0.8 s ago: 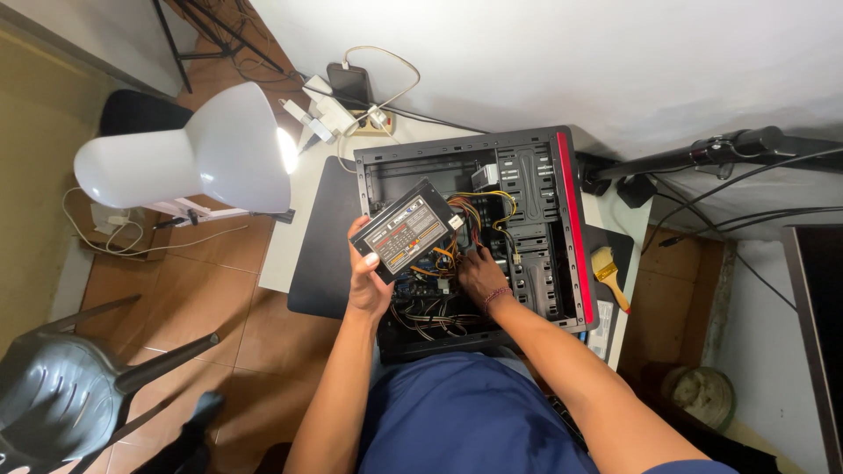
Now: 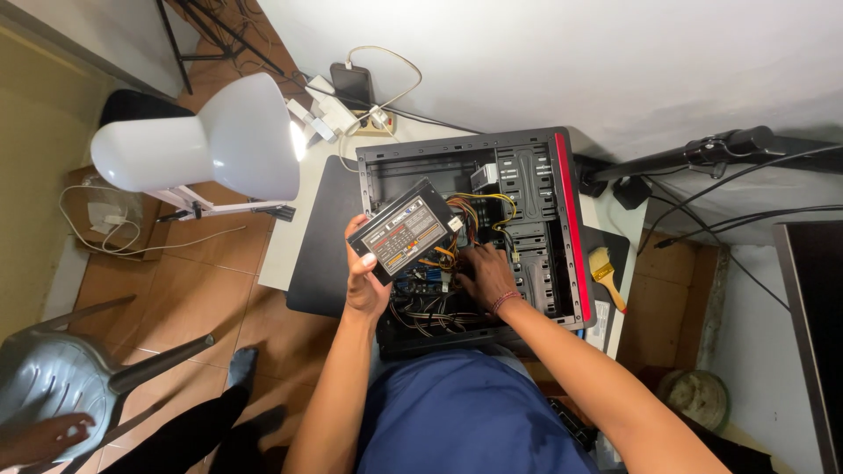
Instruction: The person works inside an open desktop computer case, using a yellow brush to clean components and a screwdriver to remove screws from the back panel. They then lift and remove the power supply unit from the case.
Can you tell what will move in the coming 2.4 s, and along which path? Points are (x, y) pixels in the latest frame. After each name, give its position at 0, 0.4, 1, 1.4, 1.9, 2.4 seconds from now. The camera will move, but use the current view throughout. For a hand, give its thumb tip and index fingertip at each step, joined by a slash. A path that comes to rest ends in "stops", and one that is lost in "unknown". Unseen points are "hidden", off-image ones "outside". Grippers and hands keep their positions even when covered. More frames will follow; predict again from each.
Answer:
black power supply unit: (403, 233) (416, 238) (409, 238) (406, 235) (377, 263) (402, 297)
yellow and black power cable bundle: (466, 224) (478, 225) (467, 236) (467, 229) (467, 239) (487, 264)
left hand: (370, 259)/(365, 214) (378, 268)/(371, 216) (373, 264)/(369, 214) (370, 264)/(364, 215) (340, 289)/(345, 234) (365, 324)/(365, 255)
right hand: (461, 277)/(461, 258) (452, 269)/(457, 258) (462, 259)/(463, 259) (465, 249)/(461, 240) (492, 227)/(493, 232) (534, 199)/(535, 207)

